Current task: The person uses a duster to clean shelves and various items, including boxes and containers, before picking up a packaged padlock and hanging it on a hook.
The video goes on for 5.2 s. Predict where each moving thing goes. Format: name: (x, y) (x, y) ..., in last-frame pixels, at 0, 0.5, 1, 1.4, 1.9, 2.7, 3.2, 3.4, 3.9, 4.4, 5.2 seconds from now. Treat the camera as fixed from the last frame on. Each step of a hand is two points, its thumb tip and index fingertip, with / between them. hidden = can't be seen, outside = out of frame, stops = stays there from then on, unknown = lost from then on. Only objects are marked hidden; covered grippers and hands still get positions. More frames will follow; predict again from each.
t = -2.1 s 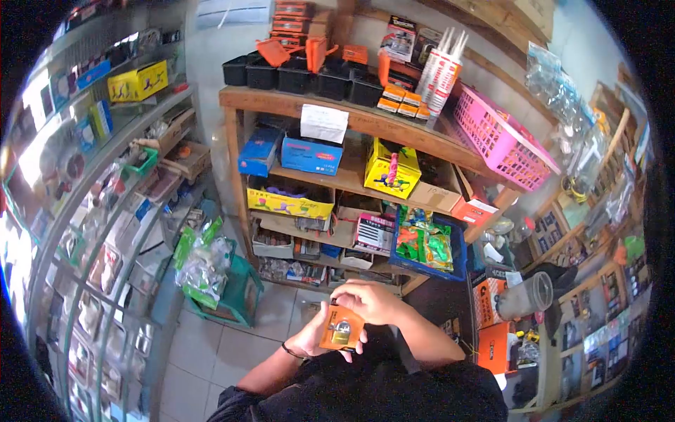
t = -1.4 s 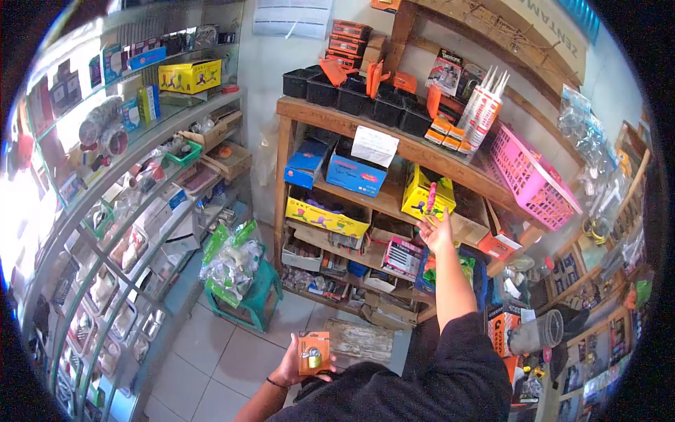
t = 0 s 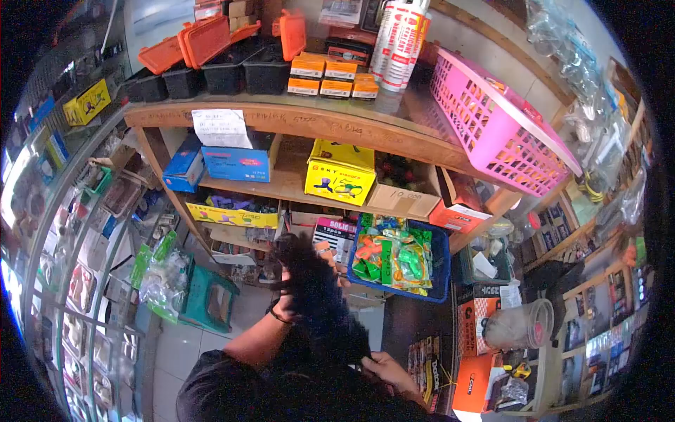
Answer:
padlock in orange card package: (319, 264) (324, 269) (340, 278) hidden hidden (335, 272) (310, 281) (324, 272) (309, 269) (298, 272) (292, 259)
black feather duster with pink handle: (327, 308) (360, 303) (382, 315) (365, 324) (365, 307) (354, 309) (355, 302) (332, 326) (340, 310) (348, 297) (347, 289)
left hand: (285, 257)/(336, 257) (294, 244)/(344, 239) (309, 248)/(363, 245) (311, 257)/(362, 253) (301, 251)/(341, 241) (298, 248)/(349, 242) (270, 252)/(330, 252) (284, 249)/(345, 251) (280, 247)/(336, 251) (257, 244)/(307, 237) (255, 235)/(306, 226)
right hand: (361, 358)/(362, 370) (384, 362)/(384, 374) (399, 374)/(403, 385) (396, 375)/(400, 387) (386, 364)/(392, 377) (384, 367)/(389, 380) (380, 365)/(385, 377) (381, 369)/(383, 382) (381, 368)/(387, 378) (379, 357)/(386, 370) (377, 347)/(383, 361)

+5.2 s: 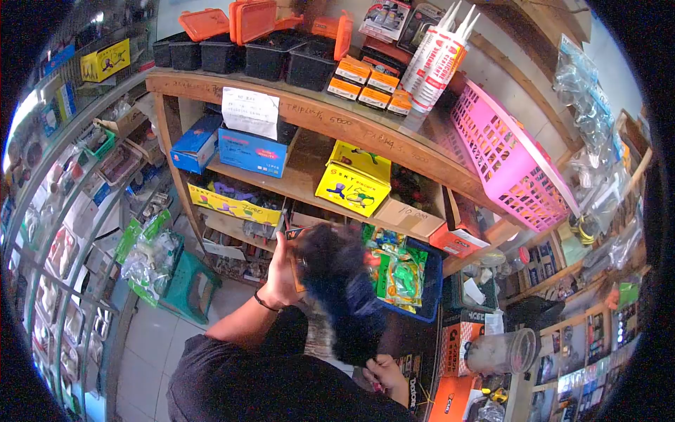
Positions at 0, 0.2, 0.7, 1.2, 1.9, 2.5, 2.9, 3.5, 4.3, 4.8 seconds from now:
padlock in orange card package: (307, 258) (301, 257) (293, 259) (312, 257) (341, 234) (367, 213) (353, 229) (337, 252) (316, 280) (245, 254)
black feather duster with pink handle: (348, 296) (349, 293) (341, 292) (336, 300) (338, 300) (340, 283) (350, 289) (332, 305) (338, 307) (296, 307)
left hand: (272, 228)/(326, 227) (268, 227)/(322, 224) (261, 231)/(316, 227) (281, 235)/(335, 237) (293, 236)/(348, 235) (322, 186)/(388, 197) (316, 200)/(390, 213) (268, 237)/(334, 230) (280, 247)/(335, 237) (269, 249)/(326, 240)
right hand: (368, 358)/(373, 372) (366, 359)/(370, 373) (365, 359)/(370, 371) (368, 362)/(371, 374) (365, 365)/(367, 378) (370, 348)/(371, 364) (369, 357)/(368, 373) (356, 373)/(357, 386) (355, 373)/(357, 386) (336, 365)/(332, 371)

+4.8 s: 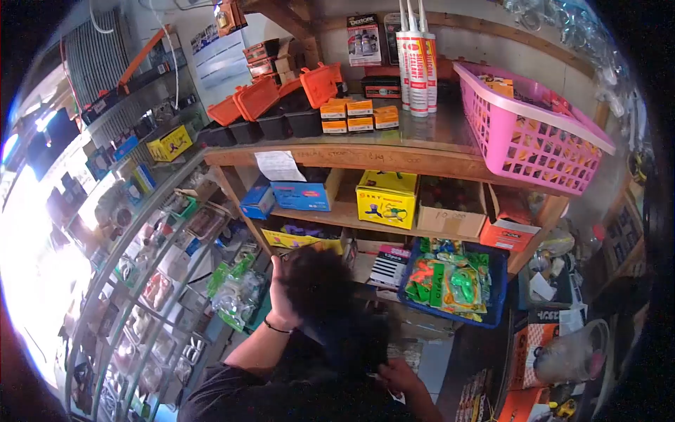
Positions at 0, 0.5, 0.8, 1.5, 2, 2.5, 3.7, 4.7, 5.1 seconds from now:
padlock in orange card package: (271, 262) (231, 247) (197, 255) (196, 274) (185, 281) (227, 339) (311, 313) (227, 262) (254, 257)
black feather duster with pink handle: (340, 314) (274, 308) (238, 307) (253, 300) (245, 322) (286, 383) (367, 348) (290, 287) (309, 288)
left hand: (275, 253)/(322, 245) (215, 244)/(243, 234) (181, 257)/(203, 243) (186, 268)/(199, 255) (169, 282)/(190, 269) (205, 335)/(235, 320) (300, 286)/(336, 287) (216, 249)/(240, 239) (241, 242)/(267, 234)
right hand: (374, 369)/(372, 377) (318, 350)/(326, 362) (273, 332)/(284, 346) (254, 341)/(259, 353) (269, 358)/(277, 373) (339, 417)/outside (368, 413)/outside (303, 332)/(307, 344) (328, 338)/(333, 350)

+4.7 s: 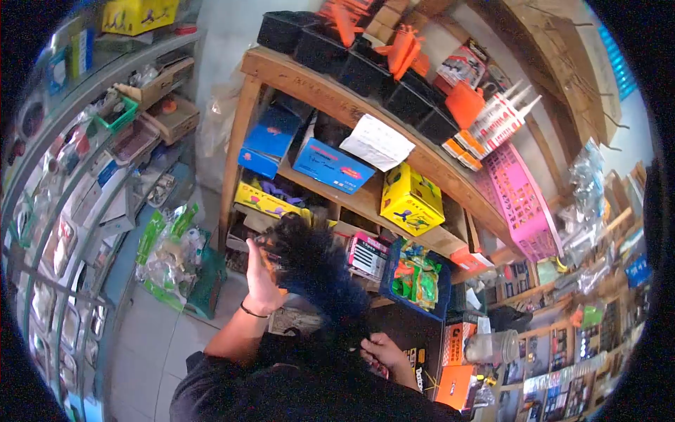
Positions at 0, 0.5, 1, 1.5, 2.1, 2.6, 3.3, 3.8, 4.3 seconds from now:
padlock in orange card package: (272, 262) (312, 255) (314, 247) (317, 239) (326, 238) (334, 236) stops
black feather duster with pink handle: (325, 285) (336, 284) (328, 291) (316, 289) (336, 281) (325, 288) (315, 294) (337, 279) (323, 283)
left hand: (249, 235)/(295, 225) (290, 227)/(333, 224) (296, 229)/(338, 221) (287, 224)/(326, 211) (311, 214)/(349, 216) (310, 217)/(340, 215) (309, 224)/(343, 223) (312, 230)/(332, 229) (304, 229)/(334, 221)

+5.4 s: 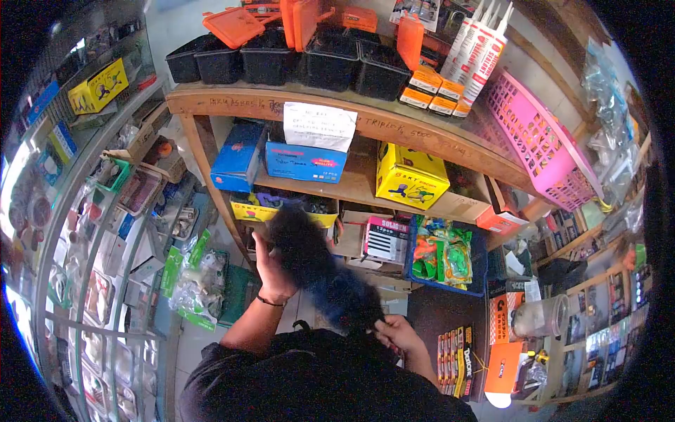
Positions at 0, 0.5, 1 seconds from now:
black feather duster with pink handle: (329, 274) (339, 264) (337, 264)

